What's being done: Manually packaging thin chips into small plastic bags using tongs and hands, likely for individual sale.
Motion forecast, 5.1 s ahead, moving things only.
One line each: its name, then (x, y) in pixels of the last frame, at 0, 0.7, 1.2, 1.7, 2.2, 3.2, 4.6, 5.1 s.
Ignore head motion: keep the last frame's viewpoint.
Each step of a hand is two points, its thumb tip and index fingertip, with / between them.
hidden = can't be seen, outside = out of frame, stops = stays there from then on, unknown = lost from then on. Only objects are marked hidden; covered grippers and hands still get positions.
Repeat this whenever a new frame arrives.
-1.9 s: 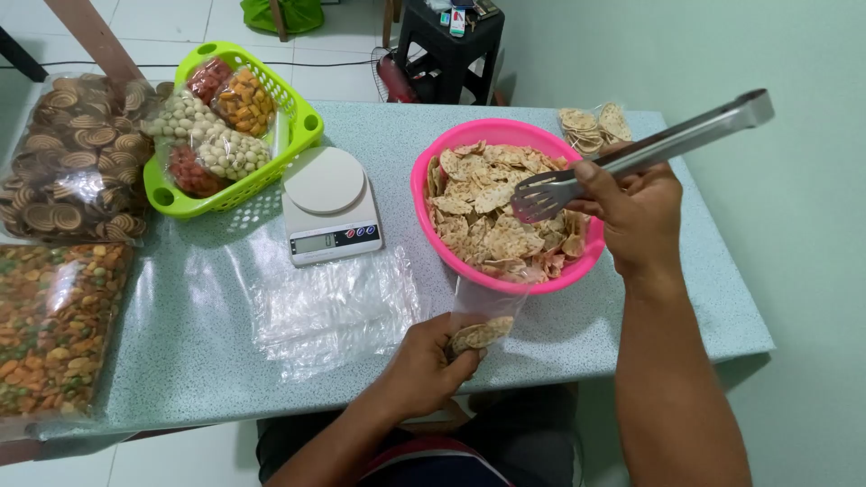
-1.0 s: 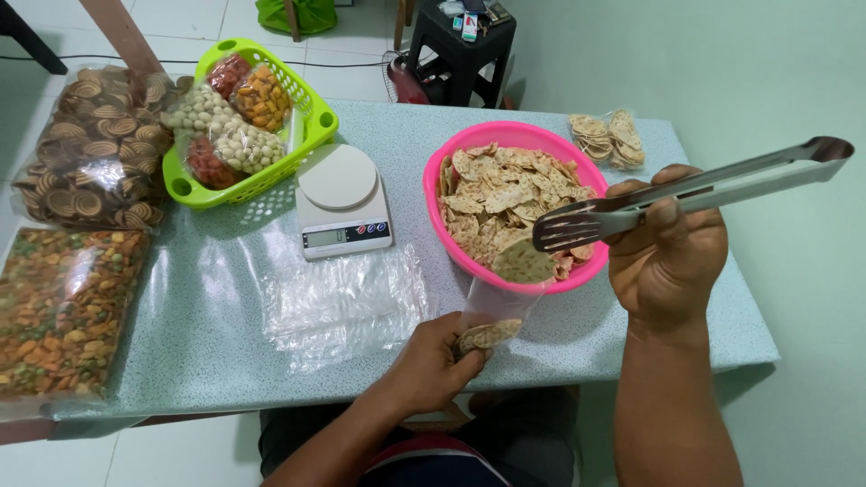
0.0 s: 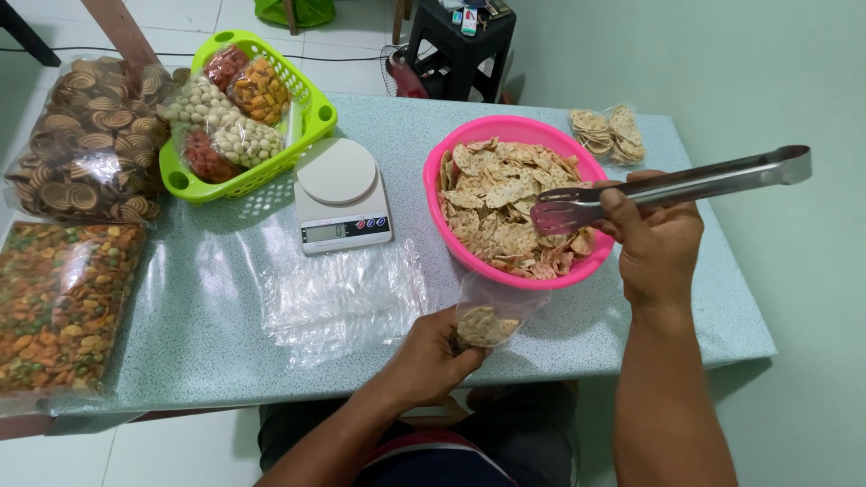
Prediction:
metal tongs: (670, 188) (730, 200) (696, 231) (741, 246) (675, 258) (703, 272) (576, 233) (712, 194)
thin round chip: hidden (548, 253) (513, 293) (551, 270) (518, 291) (540, 288) hidden hidden
left hand: (485, 351)/(499, 323) (488, 351)/(498, 327) (486, 350)/(494, 334) (485, 350)/(493, 333) (482, 352)/(492, 326) (484, 352)/(495, 342) (486, 350)/(497, 332) (484, 351)/(496, 331)
right hand: (610, 191)/(631, 177) (697, 202)/(717, 173) (605, 264)/(644, 218) (722, 243)/(783, 213) (616, 271)/(660, 230) (685, 274)/(740, 239) (510, 232)/(526, 193) (664, 190)/(707, 175)

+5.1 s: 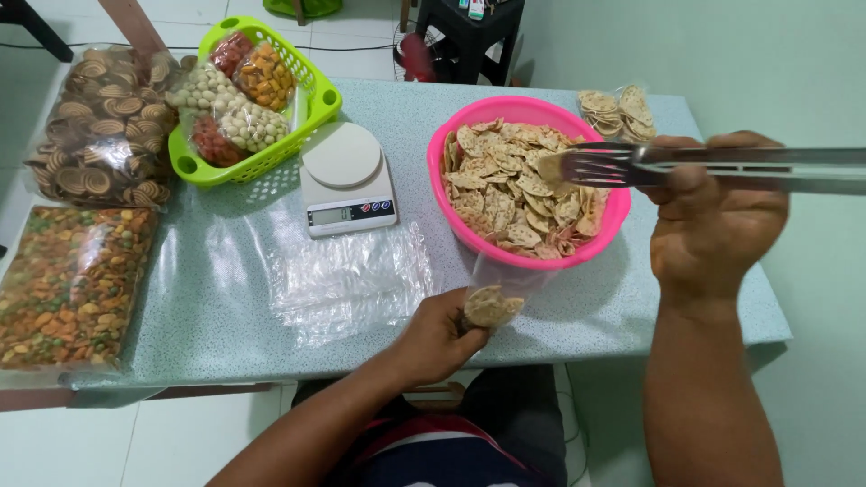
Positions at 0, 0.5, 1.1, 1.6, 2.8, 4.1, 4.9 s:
metal tongs: (724, 166) (707, 212) (699, 222) (703, 216) (714, 183) (713, 216) (737, 232)
thin round chip: (552, 168) (532, 255) (522, 278) hidden hidden hidden hidden
thin round chip: hidden hidden hidden hidden (540, 199) (531, 234) (569, 242)
right hand: (674, 163)/(718, 147) (658, 224)/(672, 191) (641, 245)/(656, 208) (656, 235)/(667, 190) (677, 178)/(691, 161) (677, 217)/(699, 190) (739, 229)/(743, 206)

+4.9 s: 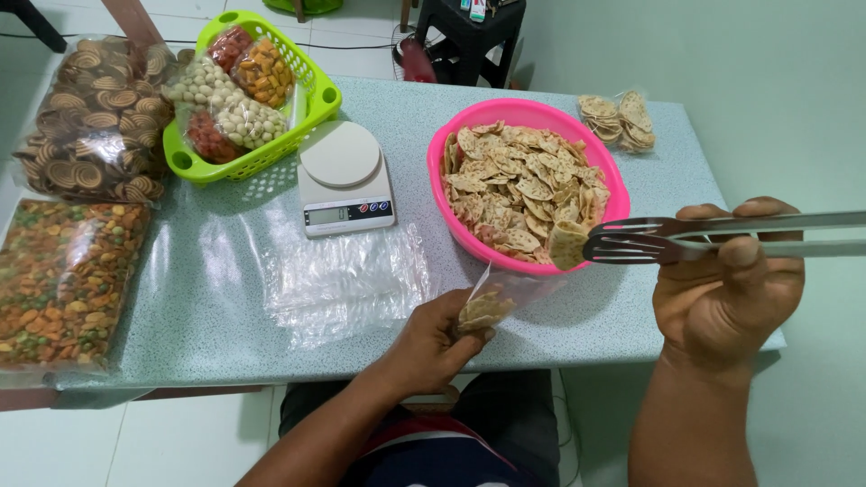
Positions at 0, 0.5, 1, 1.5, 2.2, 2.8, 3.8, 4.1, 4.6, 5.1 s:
metal tongs: (737, 238) (712, 252) (711, 217) (623, 193) (710, 253) (641, 286) (570, 297) (573, 287) (575, 288) (665, 315)
small clear plastic bag of chips: (490, 303) (490, 303) (494, 301) (494, 306) (491, 299) (494, 306) (499, 315) (499, 307) (495, 318) (358, 188)
thin round chip: (568, 245) (530, 274) hidden hidden hidden hidden hidden hidden hidden hidden
left hand: (488, 334)/(498, 308) (486, 333)/(497, 311) (488, 335)/(500, 297) (484, 337)/(495, 300) (489, 333)/(497, 298) (491, 338)/(500, 306) (507, 336)/(509, 317) (500, 323)/(506, 295) (509, 322)/(518, 308) (355, 146)/(363, 148)
right hand: (740, 235)/(744, 212) (681, 266)/(698, 226) (638, 218)/(662, 196) (545, 213)/(570, 190) (665, 252)/(701, 226) (566, 333)/(572, 301) (522, 316)/(520, 317) (524, 312)/(522, 308) (521, 321)/(524, 318) (692, 294)/(642, 300)

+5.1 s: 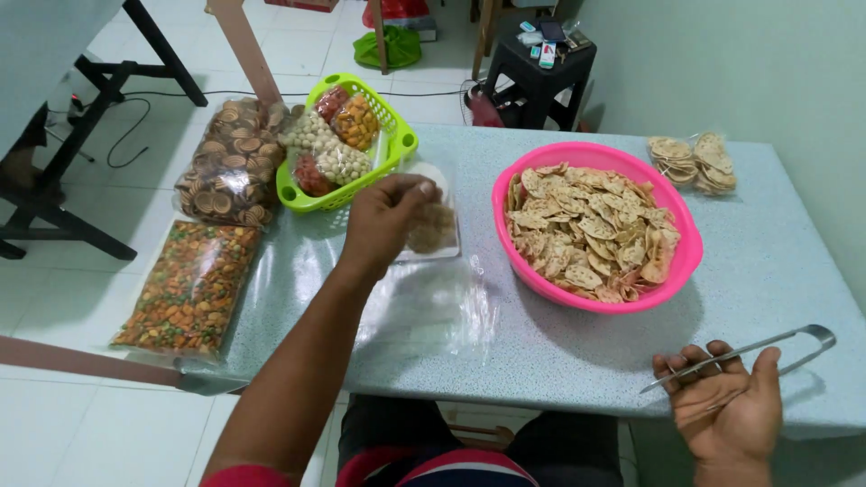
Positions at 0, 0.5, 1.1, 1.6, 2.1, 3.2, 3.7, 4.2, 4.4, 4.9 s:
metal tongs: (744, 372) (745, 378) (743, 378) (741, 379) (754, 389) (720, 389) (724, 390) (736, 384) (736, 373) (799, 394)
small clear plastic bag of chips: (428, 223) (423, 194) (416, 190) (416, 190) (412, 204) (596, 384) (594, 391) (600, 383) (598, 381) (552, 354)
left hand: (428, 187)/(435, 189) (408, 197)/(411, 200) (359, 229)/(402, 181) (355, 234)/(400, 181) (402, 206)/(407, 194) outside unknown
right hand: (777, 351)/(716, 353) (764, 354)/(709, 359) (747, 354)/(704, 359) (740, 354)/(702, 358) (738, 371)/(714, 378) (625, 402)/(655, 399) (629, 403)/(658, 395) (637, 390)/(665, 387) (632, 388)/(661, 385) (636, 371)/(679, 374)

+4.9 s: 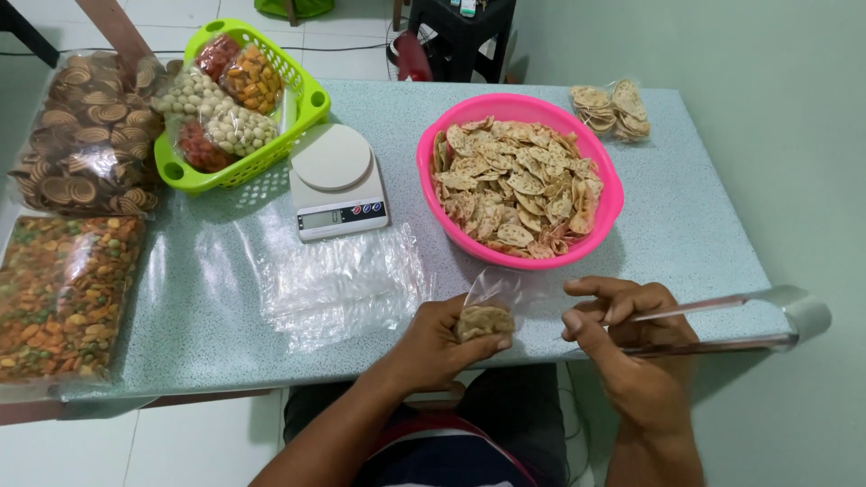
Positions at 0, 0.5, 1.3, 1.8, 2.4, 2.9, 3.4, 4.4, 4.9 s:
metal tongs: (710, 325) (642, 334) (633, 350) (661, 351) (748, 255) (670, 202) (654, 213) (724, 176) (716, 218)
thin round chip: hidden hidden hidden hidden hidden hidden hidden (542, 211) (539, 306)
left hand: (507, 349)/(507, 327) (510, 367)/(508, 323) (504, 355)/(505, 321) stops
right hand: (567, 321)/(606, 320) (541, 316)/(566, 315) (545, 331)/(570, 329) (554, 343)/(583, 336) (777, 285)/(669, 259) (622, 200)/(615, 193) (560, 239)/(587, 195) (687, 183)/(716, 158) (644, 271)/(663, 218)

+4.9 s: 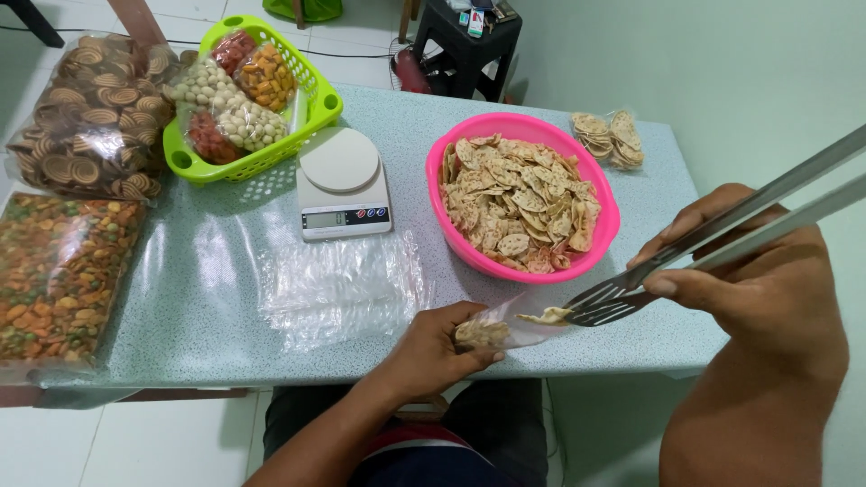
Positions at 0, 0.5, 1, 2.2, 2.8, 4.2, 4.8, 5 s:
metal tongs: (717, 243) (708, 180) (577, 165) (729, 245) (700, 207) (701, 205) (705, 284) (703, 296)
thin round chip: (545, 317) (499, 342) (495, 343) hidden hidden hidden hidden hidden
thin round chip: hidden hidden hidden hidden hidden (519, 218) (510, 293) (506, 306)
right hand: (648, 289)/(667, 241) (622, 201)/(653, 174) (507, 171)/(530, 177) (717, 234)/(733, 214) (609, 214)/(651, 189) (639, 195)/(663, 192) (624, 283)/(673, 263) (621, 295)/(670, 273)

